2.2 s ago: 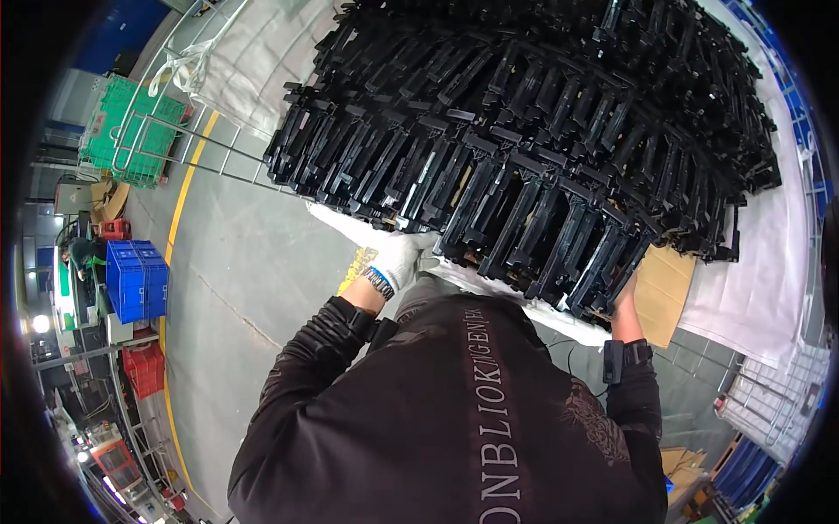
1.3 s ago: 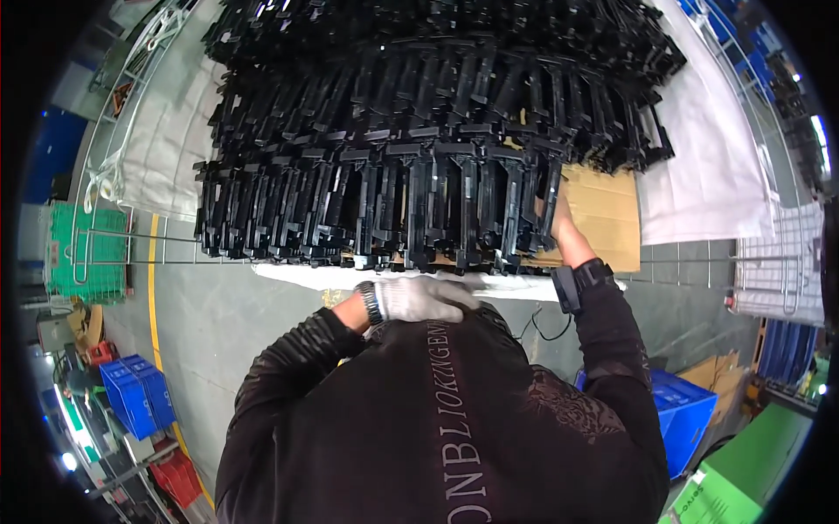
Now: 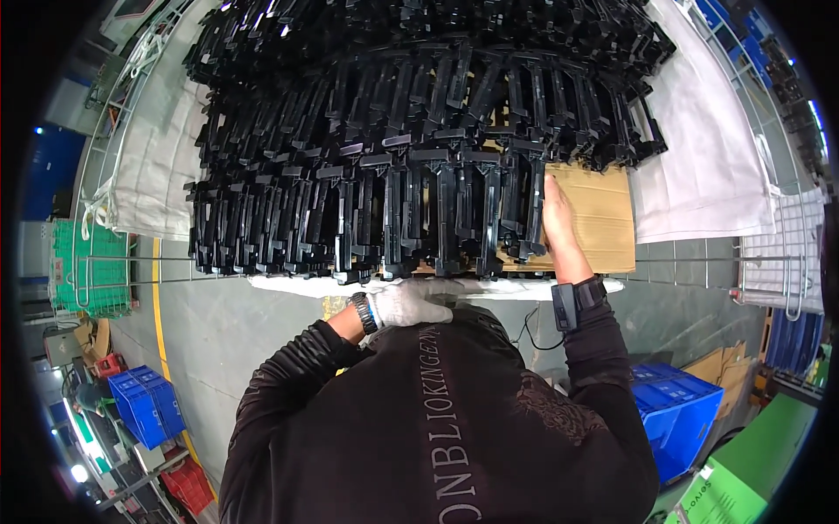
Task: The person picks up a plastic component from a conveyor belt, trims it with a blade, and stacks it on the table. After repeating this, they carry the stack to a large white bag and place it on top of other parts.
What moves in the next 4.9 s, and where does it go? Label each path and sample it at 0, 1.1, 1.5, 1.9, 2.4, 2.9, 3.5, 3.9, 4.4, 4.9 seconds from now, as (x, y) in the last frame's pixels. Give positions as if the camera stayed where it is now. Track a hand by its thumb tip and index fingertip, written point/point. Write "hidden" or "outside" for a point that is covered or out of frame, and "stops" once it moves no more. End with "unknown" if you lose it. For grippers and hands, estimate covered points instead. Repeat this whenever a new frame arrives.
stack of black plastic components: (469, 214) (476, 215) (476, 215) (476, 215) (477, 213) (477, 212) (450, 202) stops
left hand: (452, 317)/(467, 288) (464, 318)/(473, 290) (463, 316)/(468, 285) (466, 314)/(472, 285) (462, 312)/(467, 285) (466, 311)/(470, 291) (401, 323)/(411, 303) (351, 347)/(361, 328) (299, 382)/(310, 364) outside
right hand: (549, 174)/(534, 171) (480, 122)/(489, 117) (473, 123)/(480, 121) (561, 122)/(562, 115) (531, 164)/(532, 152) (544, 166)/(540, 157) (594, 235)/(579, 237) (528, 302)/(514, 320) (465, 397)/(453, 412) (465, 474)/(448, 481)

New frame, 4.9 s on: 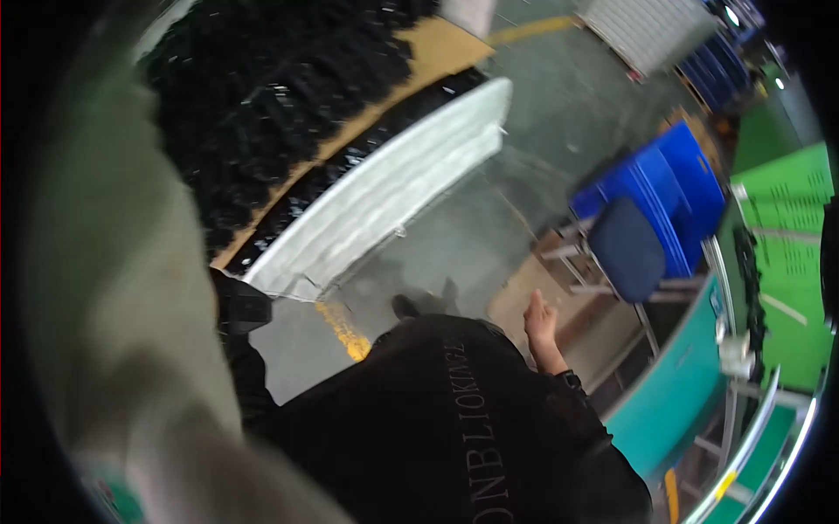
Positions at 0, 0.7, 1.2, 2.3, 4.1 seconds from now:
black plastic frame component: (752, 356) (752, 356) (752, 356) (752, 356) (756, 236)
right hand: (536, 290)/(531, 315) (602, 348)/(587, 360) (645, 333)/(628, 342) (650, 370)/(641, 365) (655, 387)/(651, 377)

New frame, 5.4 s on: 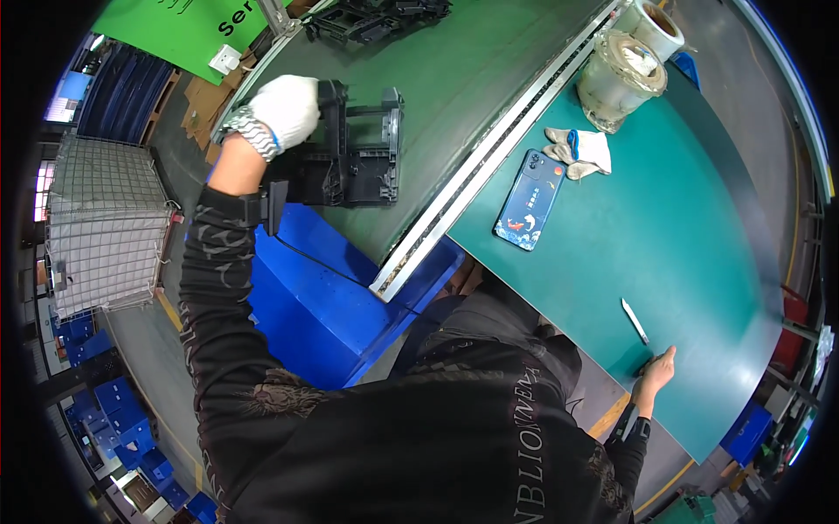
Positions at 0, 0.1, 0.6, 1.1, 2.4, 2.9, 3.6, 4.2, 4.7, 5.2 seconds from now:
black plastic frame component: (345, 151) (346, 158) (357, 172) (495, 256) (588, 286) (579, 287) (575, 300) (578, 304) (592, 305) (616, 308)
left hand: (305, 108)/(311, 95) (319, 113)/(329, 98) (334, 125)/(341, 116) (482, 197)/(503, 169) (566, 222)/(578, 191) (553, 225)/(575, 198) (563, 240)/(585, 225) (569, 245)/(594, 232) (585, 246)/(606, 236) (577, 256)/(605, 239)
right hand: (676, 347)/(658, 362) (675, 347)/(658, 361) (674, 347)/(657, 361) (654, 313)/(641, 330) (593, 317)/(593, 298) (596, 307)/(597, 292) (634, 266)/(629, 256) (627, 271)/(629, 249) (605, 266)/(627, 238) (639, 261)/(653, 226)

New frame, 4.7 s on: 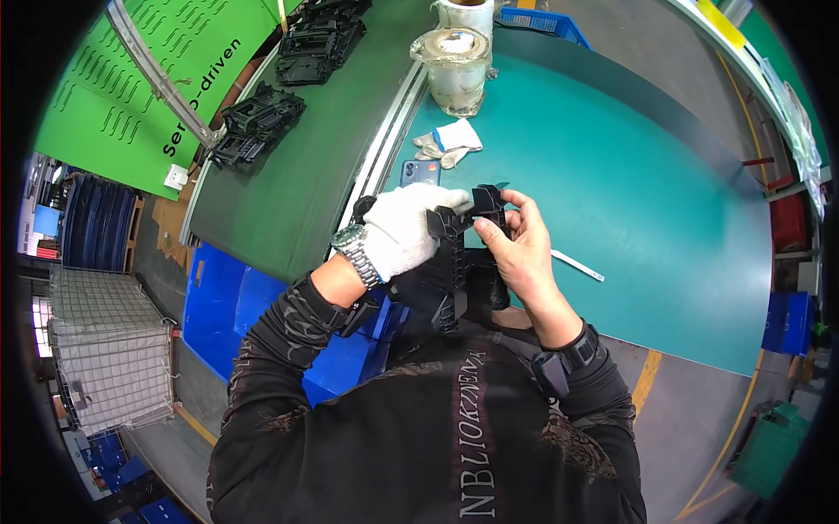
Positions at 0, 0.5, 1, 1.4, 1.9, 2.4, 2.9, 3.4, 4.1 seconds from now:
black plastic frame component: (461, 255) (486, 249) (483, 223) (484, 214) stops
slim metal trimming blade: (577, 266) (572, 260) (569, 257) (586, 250) (496, 211) (489, 206) (485, 206) stops
left hand: (448, 215)/(463, 198) (449, 227)/(466, 202) (439, 212)/(444, 189) (438, 202)/(446, 186) (440, 201)/(447, 184) (442, 199)/(450, 184) (440, 194)/(448, 181) (439, 194)/(448, 181) (444, 202)/(449, 188)
right hand: (477, 223)/(499, 193) (506, 204)/(509, 170) (582, 269)/(586, 258) (577, 263)/(579, 253) (501, 223)/(498, 204) (495, 214)/(491, 204) (492, 216)/(485, 207) (488, 216)/(483, 206) (484, 215)/(477, 205)

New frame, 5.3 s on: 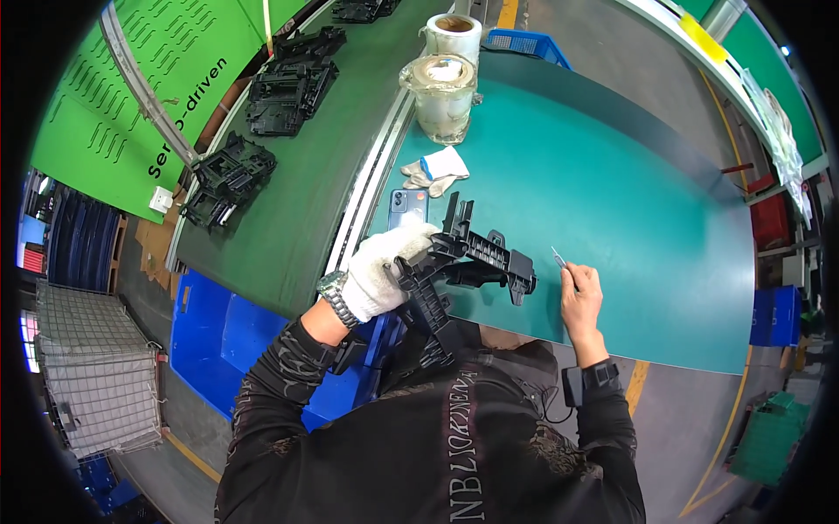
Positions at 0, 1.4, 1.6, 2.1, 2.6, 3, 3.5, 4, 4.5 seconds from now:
black plastic frame component: (459, 275) (499, 212) (492, 199) (404, 289) (558, 166) (537, 139) (509, 126) (504, 114) (500, 108)
left hand: (422, 260)/(434, 233) (466, 194)/(468, 173) (471, 181)/(463, 160) (374, 324)/(356, 283) (559, 195)/(549, 149) (524, 113)/(524, 96) (491, 106)/(482, 92) (497, 104)/(495, 98) (487, 96)/(483, 89)
right hand: (566, 274)/(566, 267) (576, 229)/(574, 201) (506, 244)/(548, 190) (445, 284)/(437, 228) (578, 174)/(573, 161) (549, 140)/(545, 143) (521, 114)/(543, 133) (523, 100)/(520, 111) (513, 94)/(528, 112)

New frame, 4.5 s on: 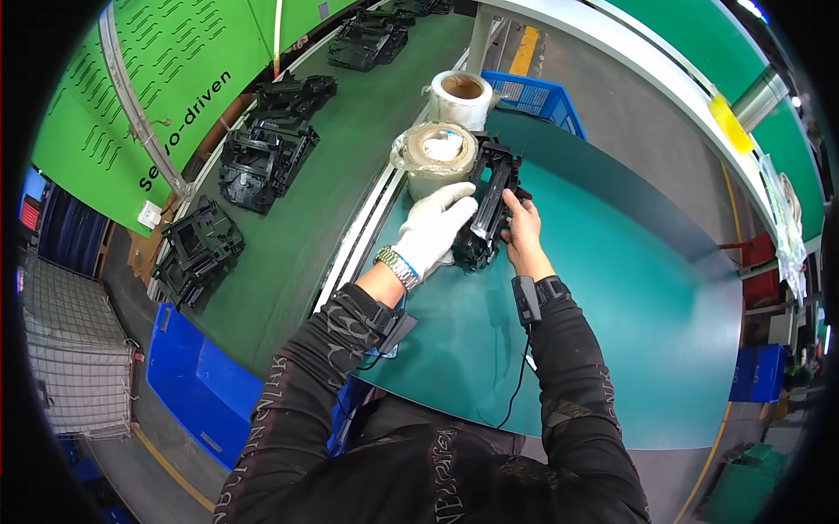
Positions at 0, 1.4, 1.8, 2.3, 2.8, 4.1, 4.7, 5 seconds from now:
black plastic frame component: (199, 250) (199, 251) (174, 276) (189, 286) (236, 411) (465, 347) (459, 373) (470, 393)
left hand: (472, 205)/(472, 190) (199, 248)/(188, 259) (165, 285)/(170, 286) (183, 289)/(186, 283) (214, 410)/(218, 396) (429, 337)/(435, 324) (417, 337)/(434, 334) (438, 366)/(451, 355)
right hand: (507, 189)/(521, 202) (598, 298)/(596, 292) (603, 314)/(600, 310) (604, 317)/(602, 310) (600, 314)/(598, 307) (488, 386)/(529, 351) (531, 383)/(547, 347) (525, 355)/(514, 325)

